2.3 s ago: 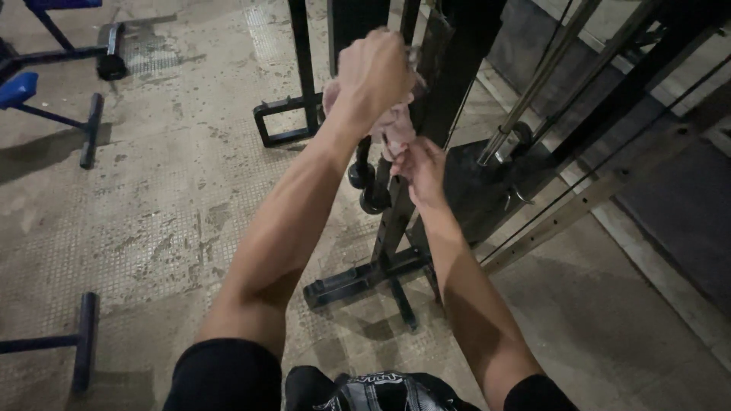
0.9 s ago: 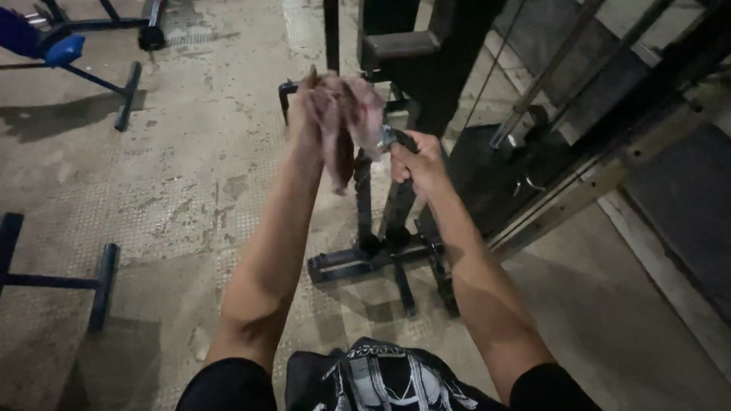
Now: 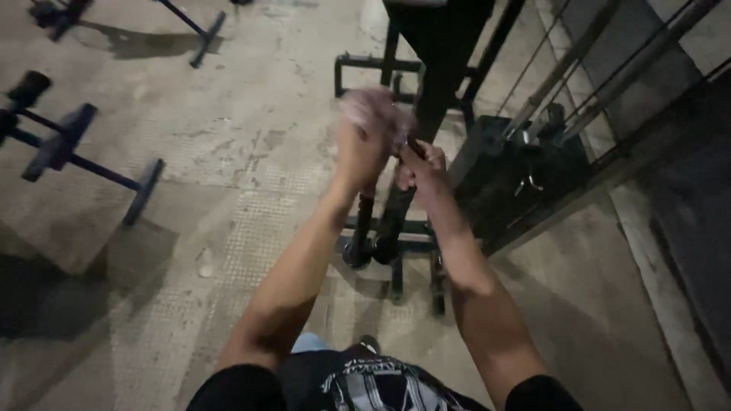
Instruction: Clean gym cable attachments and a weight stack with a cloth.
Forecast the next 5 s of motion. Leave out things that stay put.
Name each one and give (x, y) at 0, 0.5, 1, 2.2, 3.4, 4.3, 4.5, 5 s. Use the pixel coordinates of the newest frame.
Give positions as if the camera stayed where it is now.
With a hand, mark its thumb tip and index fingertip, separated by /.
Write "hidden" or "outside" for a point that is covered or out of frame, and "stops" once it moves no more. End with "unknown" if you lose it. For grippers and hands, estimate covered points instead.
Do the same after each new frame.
pink cleaning cloth: (375, 119) (308, 120) (310, 151) (250, 297) outside outside outside outside
black tricep rope attachment: (388, 188) (359, 169) (345, 204) (235, 334) outside outside outside outside
left hand: (384, 104)/(383, 108) (312, 95)/(299, 84) (326, 158)/(318, 156) (258, 327)/(241, 308) outside (28, 353)/outside outside outside
right hand: (403, 145)/(399, 159) (350, 156)/(358, 162) (339, 152)/(345, 167) (218, 233)/(217, 248) outside outside outside outside

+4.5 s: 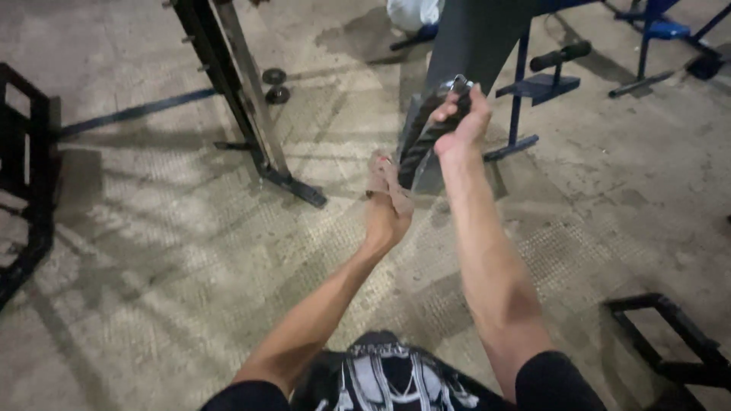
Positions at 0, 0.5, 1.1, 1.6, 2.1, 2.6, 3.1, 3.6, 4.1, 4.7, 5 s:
pink cleaning cloth: (388, 183) (403, 166) (394, 222) (395, 167) (375, 120) (350, 91) (389, 106) (395, 124) (351, 166) (374, 137) (383, 145)
black tricep rope attachment: (427, 131) (426, 141) (425, 150) (417, 146) (391, 140) (404, 203) (420, 201) (395, 192) (397, 207) (390, 210) (380, 229)
left hand: (405, 198)/(388, 167) (425, 183)/(409, 147) (399, 221)/(410, 216) (399, 165)/(405, 164) (370, 98)/(362, 100) (349, 98)/(353, 94) (383, 108)/(406, 108) (375, 117)/(380, 109) (368, 133)/(357, 133) (390, 152)/(391, 135) (400, 186)/(405, 163)
right hand: (480, 83)/(462, 92) (480, 92)/(454, 101) (491, 98)/(465, 104) (465, 89)/(440, 106) (406, 138)/(394, 156) (438, 228)/(417, 244) (435, 181)/(414, 184) (394, 162)/(396, 178) (393, 180)/(401, 206) (416, 141)/(393, 170) (413, 158)/(389, 160)

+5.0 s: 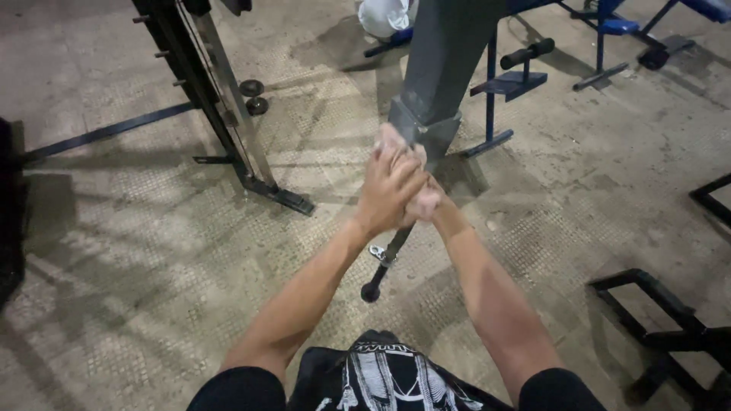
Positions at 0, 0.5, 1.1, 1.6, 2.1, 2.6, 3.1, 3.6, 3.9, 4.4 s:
pink cleaning cloth: (400, 158) (369, 180) (308, 187) (184, 332) outside outside hidden hidden hidden hidden
black tricep rope attachment: (396, 240) (392, 243) (349, 254) (260, 358) outside outside outside hidden hidden hidden
left hand: (421, 195)/(424, 172) (374, 156)/(375, 156) (299, 179)/(301, 186) (207, 319)/(146, 333) outside outside unknown
right hand: (419, 165)/(394, 170) (392, 173)/(388, 207) (319, 196)/(321, 218) (194, 298)/(203, 323) outside outside unknown

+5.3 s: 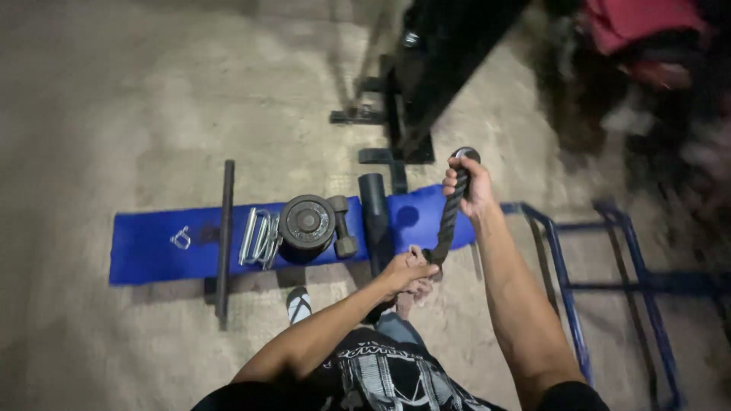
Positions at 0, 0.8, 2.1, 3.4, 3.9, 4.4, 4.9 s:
pink cleaning cloth: (413, 285) (268, 282) (166, 222) outside outside outside outside
black tricep rope attachment: (448, 226) (220, 262) (149, 198) hidden hidden hidden hidden
left hand: (434, 271)/(428, 274) (255, 265)/(258, 266) (171, 212)/(162, 216) outside outside outside outside
right hand: (462, 157)/(452, 161) (203, 248)/(204, 252) (149, 201)/(154, 203) outside outside outside outside

